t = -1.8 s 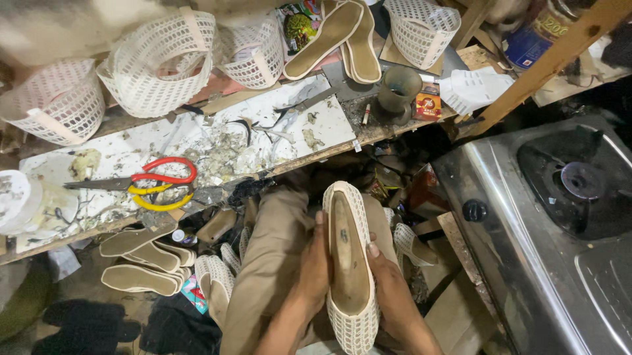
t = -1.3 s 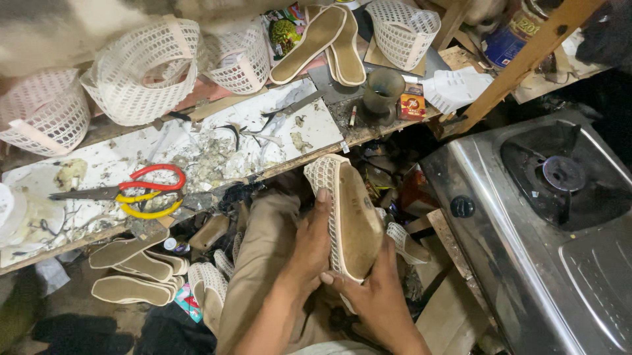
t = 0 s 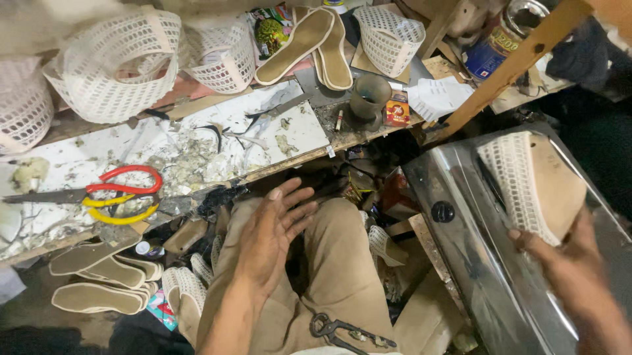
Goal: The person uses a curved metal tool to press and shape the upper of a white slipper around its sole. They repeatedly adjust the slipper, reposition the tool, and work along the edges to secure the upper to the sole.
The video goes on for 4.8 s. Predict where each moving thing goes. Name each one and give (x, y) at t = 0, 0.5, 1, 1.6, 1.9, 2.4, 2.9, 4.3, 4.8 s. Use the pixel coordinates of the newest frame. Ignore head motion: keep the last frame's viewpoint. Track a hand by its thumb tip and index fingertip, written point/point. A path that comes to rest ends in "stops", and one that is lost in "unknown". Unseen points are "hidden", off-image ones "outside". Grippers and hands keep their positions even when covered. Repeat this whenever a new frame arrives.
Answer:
white mesh slipper on a shoe last: (533, 187) (318, 267) (323, 268) (314, 273) (309, 276) (297, 263) (286, 264) (279, 298) (271, 304)
dark metal pincers: (344, 331) (344, 331) (344, 331) (344, 331) (344, 331) (344, 331) (331, 337) (294, 277) (283, 279)
left hand: (277, 195)/(298, 183) (311, 218)/(285, 177) (274, 208)/(290, 189) (271, 217)/(281, 195) (273, 220)/(275, 196) (248, 203)/(269, 207) (265, 192)/(278, 203) (278, 257)/(272, 254) (262, 268)/(262, 260)
right hand: (510, 238)/(568, 192) (347, 276)/(316, 264) (341, 280)/(319, 257) (324, 277)/(320, 256) (320, 284)/(311, 261) (321, 274)/(325, 253) (354, 338)/(351, 326) (328, 306)/(321, 283) (299, 307)/(298, 294)

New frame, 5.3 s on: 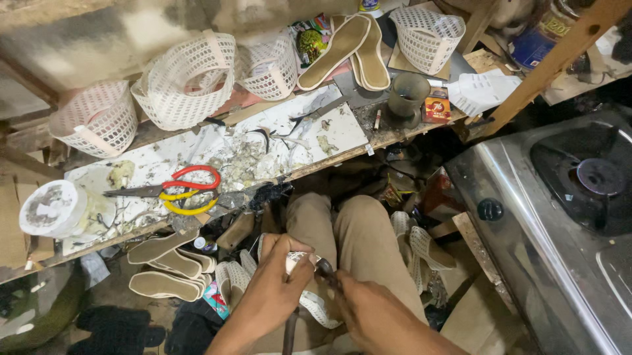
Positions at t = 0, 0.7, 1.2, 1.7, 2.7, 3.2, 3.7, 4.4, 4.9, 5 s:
white mesh slipper on a shoe last: (314, 293) (312, 290) (306, 288) (333, 266) (344, 259) (336, 264) (323, 251) (328, 287) (320, 298) (326, 300)
dark metal pincers: (328, 273) (326, 279) (311, 296) (330, 305) (378, 330) stops
left hand: (309, 262)/(304, 252) (311, 261)/(300, 251) (298, 271)/(284, 262) (299, 202)/(333, 216) (329, 206)/(343, 204) (330, 220)/(331, 207) (278, 187)/(287, 173) (285, 210)/(322, 231) (298, 241)/(320, 251) (305, 248)/(325, 257)
right hand: (339, 302)/(339, 290) (334, 315)/(331, 297) (323, 317)/(323, 295) (358, 333)/(355, 318) (351, 246)/(352, 214) (340, 252)/(338, 239) (346, 287)/(343, 232) (334, 327)/(339, 284) (324, 325)/(329, 285) (333, 318)/(341, 279)

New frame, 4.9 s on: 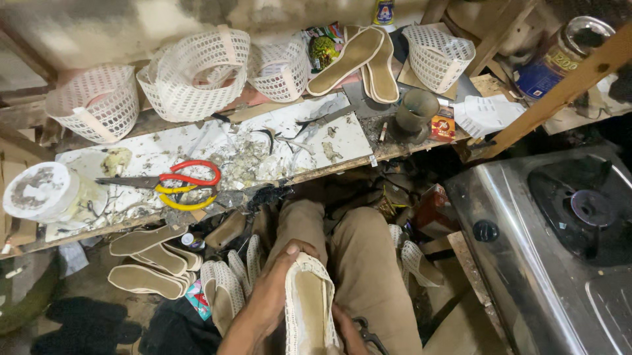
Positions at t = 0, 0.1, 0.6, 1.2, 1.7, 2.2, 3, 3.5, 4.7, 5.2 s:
white mesh slipper on a shoe last: (310, 306) (316, 308) (332, 316) (333, 320) (340, 324) (321, 331) (310, 333) (308, 333) (303, 335) (317, 333)
left hand: (294, 247)/(315, 258) (301, 254)/(320, 265) (319, 261)/(339, 269) (316, 288)/(341, 269) (331, 292)/(339, 282) (329, 316)/(323, 270) (318, 340)/(305, 269) (327, 324)/(308, 269) (322, 328)/(297, 271) (325, 321)/(303, 267)
right hand: (311, 334)/(319, 294) (322, 327)/(333, 288) (349, 282)/(352, 275) (331, 337)/(356, 283) (335, 348)/(349, 296) (334, 343)/(336, 306) (317, 350)/(330, 316) outside/(345, 319) outside/(341, 341) outside/(344, 319)

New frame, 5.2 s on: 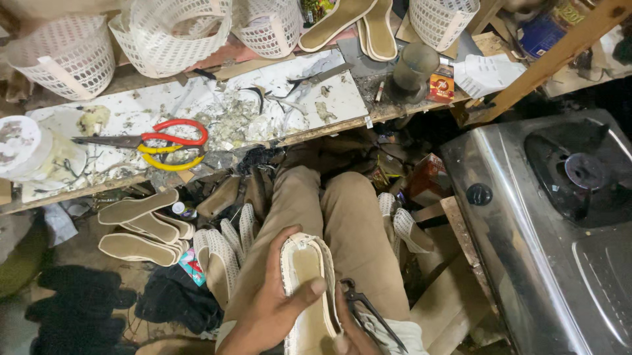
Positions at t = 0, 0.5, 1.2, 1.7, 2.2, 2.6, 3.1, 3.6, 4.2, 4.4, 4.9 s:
white mesh slipper on a shoe last: (309, 294) (299, 297) (302, 300) (299, 299) (328, 286) (342, 257) (331, 253) (334, 257) (331, 259) stops
left hand: (317, 281)/(296, 230) (309, 319)/(288, 236) (311, 284)/(288, 233) (323, 301)/(292, 235) (344, 289)/(325, 220) (353, 276)/(345, 204) (333, 217)/(337, 218) (329, 221)/(342, 219) (330, 223)/(339, 225) stops
right hand: (329, 323)/(336, 283) (317, 290)/(319, 269) (353, 327)/(328, 297) (316, 336)/(316, 304) (364, 230)/(341, 222) (359, 226)/(353, 217) (344, 220)/(336, 214) (341, 230)/(336, 219) (339, 234)/(329, 223) (334, 230)/(328, 223) (339, 238)/(328, 224)

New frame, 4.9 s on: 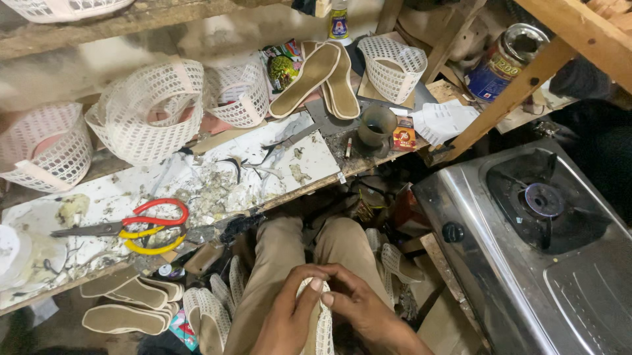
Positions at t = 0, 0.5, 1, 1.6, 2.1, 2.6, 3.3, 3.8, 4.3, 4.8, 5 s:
white mesh slipper on a shoe last: (317, 318) (310, 316) (288, 310) (322, 288) (321, 287) (323, 269) (319, 273) (318, 273) (324, 272) (321, 268) (319, 269)
curved-head cobbler's hammer: hidden hidden hidden (265, 349) (265, 349) (265, 349) (388, 272) (346, 268) (301, 274) (319, 280) (287, 259)
left hand: (318, 282)/(322, 278) (312, 281)/(313, 272) (283, 266)/(281, 258) (297, 289)/(287, 256) (304, 308)/(294, 262) (304, 296)/(284, 261) stops
right hand: (325, 293)/(314, 275) (325, 294)/(320, 266) (297, 325)/(305, 283) (353, 271)/(345, 256) (329, 275)/(323, 264) (303, 350)/(300, 335) (365, 290)/(368, 275) (346, 286)/(346, 257) (316, 286)/(309, 261) (315, 292)/(306, 256) (311, 283)/(310, 275)

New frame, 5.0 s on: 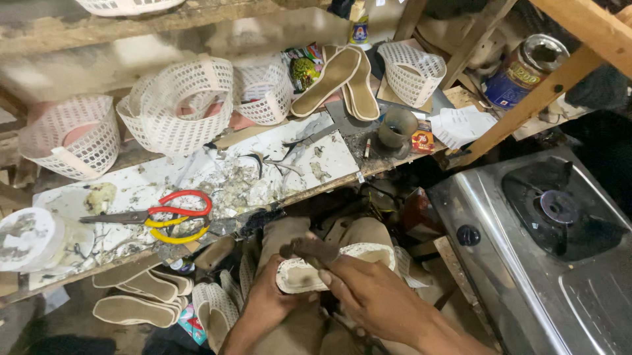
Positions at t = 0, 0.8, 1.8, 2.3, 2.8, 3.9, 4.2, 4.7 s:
curved-head cobbler's hammer: (314, 251) (322, 264) (290, 210) (304, 219) (375, 247) (462, 236) (385, 243) (462, 249)
left hand: (316, 296)/(299, 258) (313, 294)/(301, 255) (309, 298)/(292, 261) (309, 300)/(295, 260) (306, 298)/(295, 258) (352, 296)/(329, 247) (348, 293)/(324, 243) (342, 296)/(325, 249)
right hand: (329, 279)/(327, 272) (319, 291)/(319, 271) (304, 235)/(294, 210) (313, 247)/(308, 227) (379, 276)/(377, 256) (437, 280)/(442, 258) (389, 281)/(393, 262) (426, 267)/(430, 246)

